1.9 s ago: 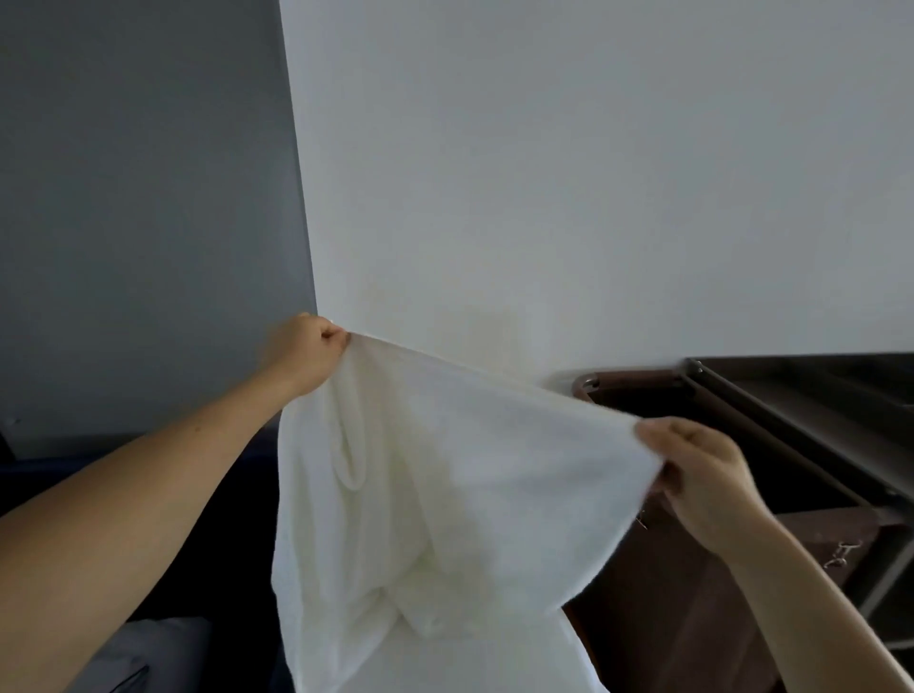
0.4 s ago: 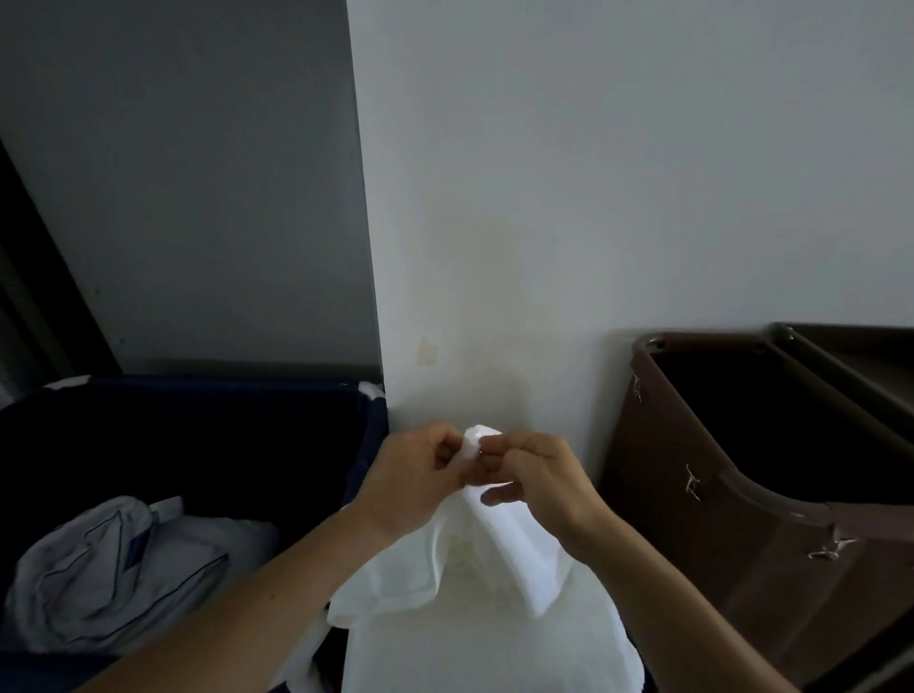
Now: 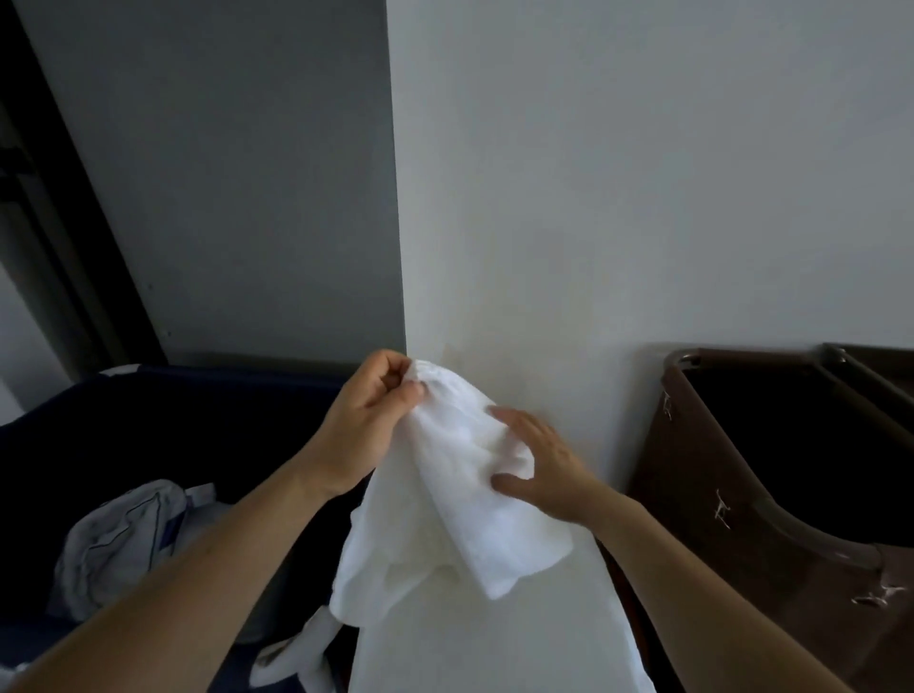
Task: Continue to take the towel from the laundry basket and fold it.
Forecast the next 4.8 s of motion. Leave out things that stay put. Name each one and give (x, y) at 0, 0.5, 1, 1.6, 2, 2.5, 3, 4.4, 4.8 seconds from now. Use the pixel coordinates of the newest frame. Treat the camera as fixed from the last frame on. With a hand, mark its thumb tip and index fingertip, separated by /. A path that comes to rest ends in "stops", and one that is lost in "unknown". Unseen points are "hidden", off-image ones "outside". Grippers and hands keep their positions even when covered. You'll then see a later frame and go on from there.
white towel: (446, 493) (391, 479) (387, 490) (402, 477) (400, 486) (404, 495) (409, 490) stops
left hand: (415, 384)/(419, 383) (289, 347)/(293, 346) (290, 376)/(298, 370) (307, 360)/(313, 352) (309, 379)/(317, 369) (309, 388)/(313, 383) (323, 379)/(323, 374) (328, 389)/(327, 384) (333, 387)/(331, 382)
right hand: (492, 482)/(493, 414) (486, 511)/(474, 469) (480, 503)/(454, 489) (508, 478)/(516, 487) (478, 473)/(493, 485) (525, 465)/(533, 473) (523, 491)/(533, 489) (538, 467)/(538, 473) (538, 476)/(541, 478)

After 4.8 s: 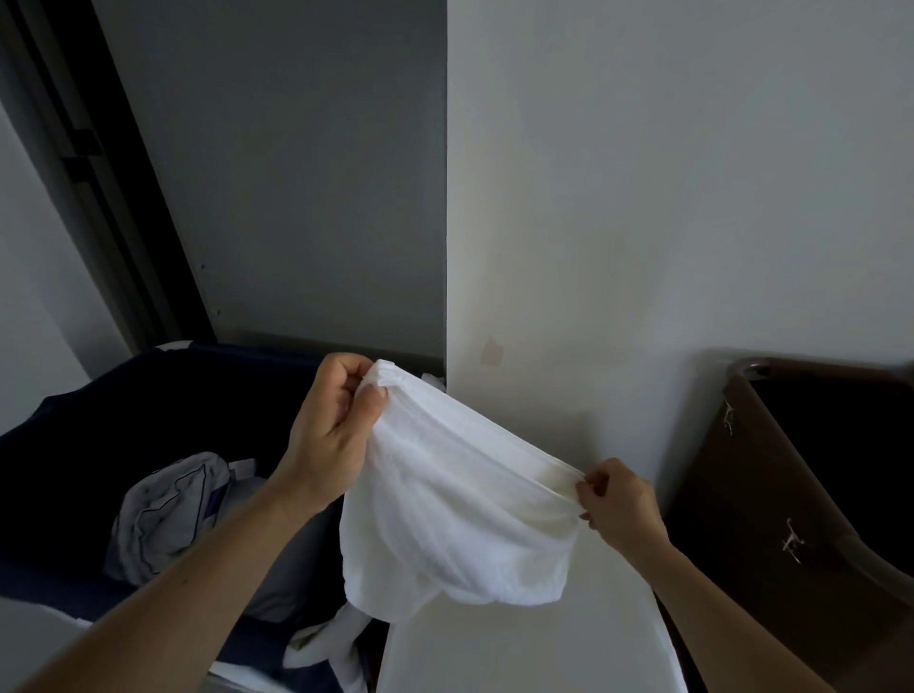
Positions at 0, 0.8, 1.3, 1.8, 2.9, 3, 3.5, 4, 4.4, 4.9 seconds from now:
white towel: (454, 500) (434, 413) (507, 221) (552, 215) (565, 150) (566, 165) outside (518, 687) (520, 631) (518, 597)
left hand: (380, 386)/(378, 380) (298, 232)/(296, 237) outside outside outside outside (234, 556)/(256, 561) (357, 487)/(365, 497) (426, 538)/(425, 549) (423, 493)/(416, 499)
right hand: (585, 487)/(588, 489) (585, 323)/(604, 326) outside outside outside outside outside (710, 505)/(721, 517) (621, 563)/(636, 581) (603, 503)/(610, 511)

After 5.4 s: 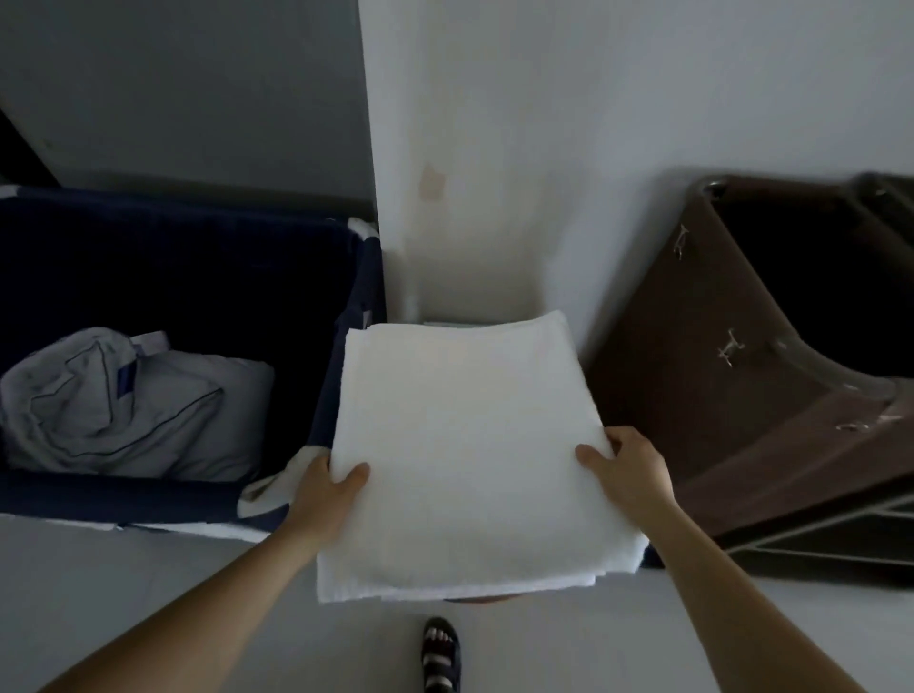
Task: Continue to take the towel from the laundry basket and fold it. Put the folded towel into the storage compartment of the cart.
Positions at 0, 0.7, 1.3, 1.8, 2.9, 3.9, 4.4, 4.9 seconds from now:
white towel: (471, 460) (476, 473) (480, 417) (488, 235) (479, 426) (501, 423) stops
stack of folded white towels: (471, 590) (471, 590) (471, 590) (471, 590) (471, 590) (471, 590) (486, 457) (490, 457)
left hand: (365, 462)/(353, 457) (362, 526)/(349, 567) (355, 399)/(365, 404) (345, 235)/(347, 243) (387, 478)/(356, 459) (494, 461)/(471, 411) (393, 467)/(365, 462) (384, 449)/(399, 469)
right hand: (579, 449)/(600, 435) (631, 510)/(632, 530) (599, 394)/(611, 406) (644, 212)/(651, 231) (578, 456)/(626, 418) (554, 449)/(571, 408) (581, 490)/(585, 512) (580, 471)/(587, 485)

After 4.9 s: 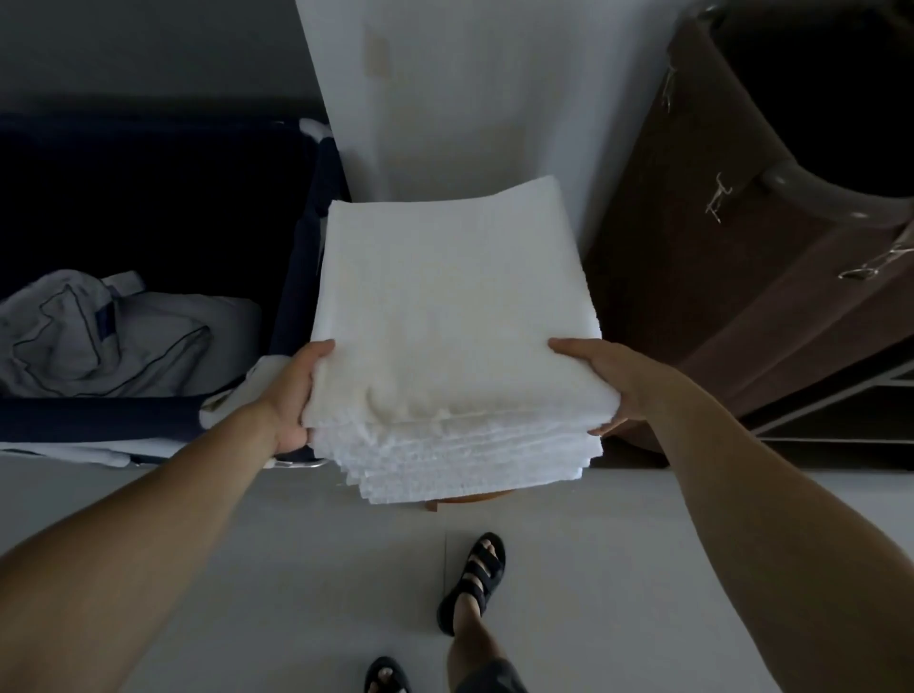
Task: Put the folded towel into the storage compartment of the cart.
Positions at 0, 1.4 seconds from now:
white towel: (454, 312) (471, 335)
stack of folded white towels: (457, 350) (472, 367)
left hand: (338, 345)/(361, 368) (343, 375)/(370, 399)
right hand: (544, 348)/(558, 367) (569, 391)/(566, 410)

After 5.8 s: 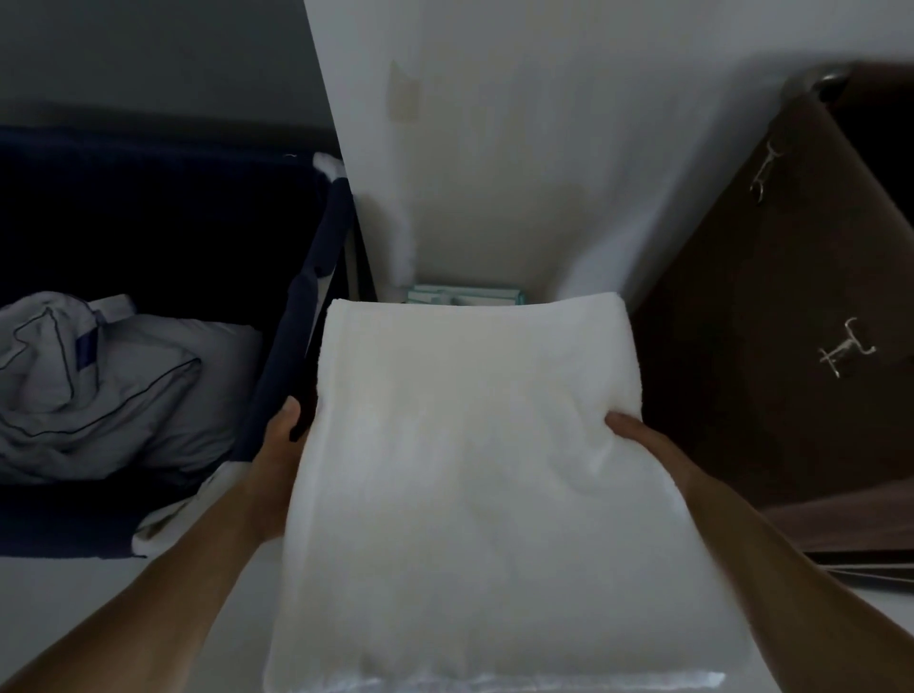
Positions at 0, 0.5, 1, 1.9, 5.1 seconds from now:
white towel: hidden hidden (519, 554) outside outside
stack of folded white towels: hidden hidden (498, 563) outside outside

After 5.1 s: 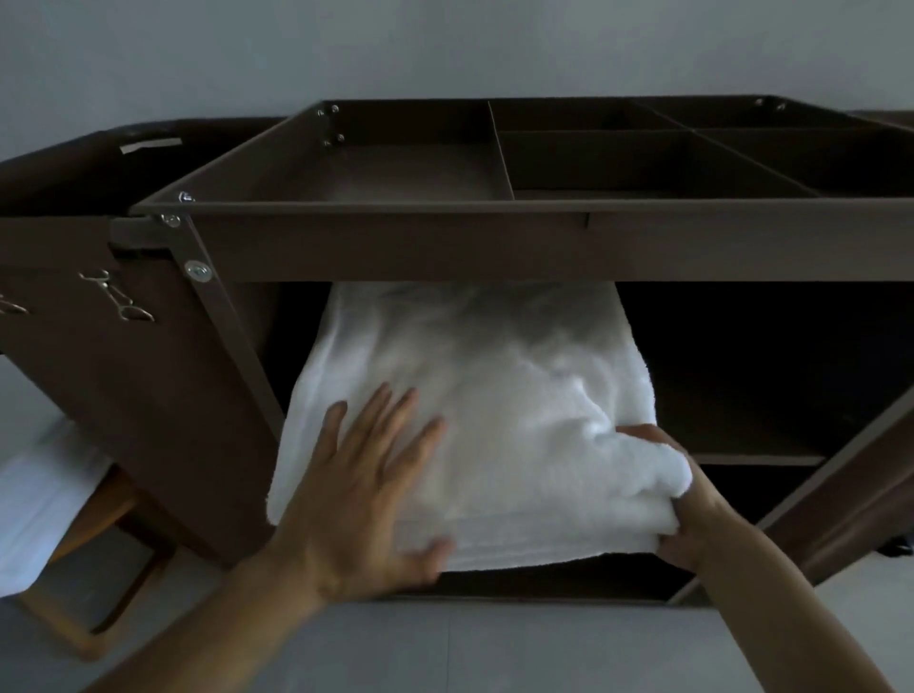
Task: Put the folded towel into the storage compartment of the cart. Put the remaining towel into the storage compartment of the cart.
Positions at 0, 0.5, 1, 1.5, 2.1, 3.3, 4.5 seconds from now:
white towel: (478, 400) (453, 334) (441, 325) (426, 321) (432, 318) (441, 311) (354, 351)
stack of folded white towels: (478, 429) (451, 387) (441, 366) (426, 360) (427, 359) (435, 358) (357, 361)
left hand: (458, 533)/(442, 414) (364, 402)/(424, 376) (374, 457)/(406, 360) (380, 438)/(377, 323) (395, 412)/(401, 316) (464, 427)/(488, 333) outside
right hand: (613, 439)/(589, 449) (623, 358)/(596, 344) (566, 352)/(546, 353) (544, 326)/(529, 347) (497, 428)/(494, 315) (573, 426)/(580, 407) outside

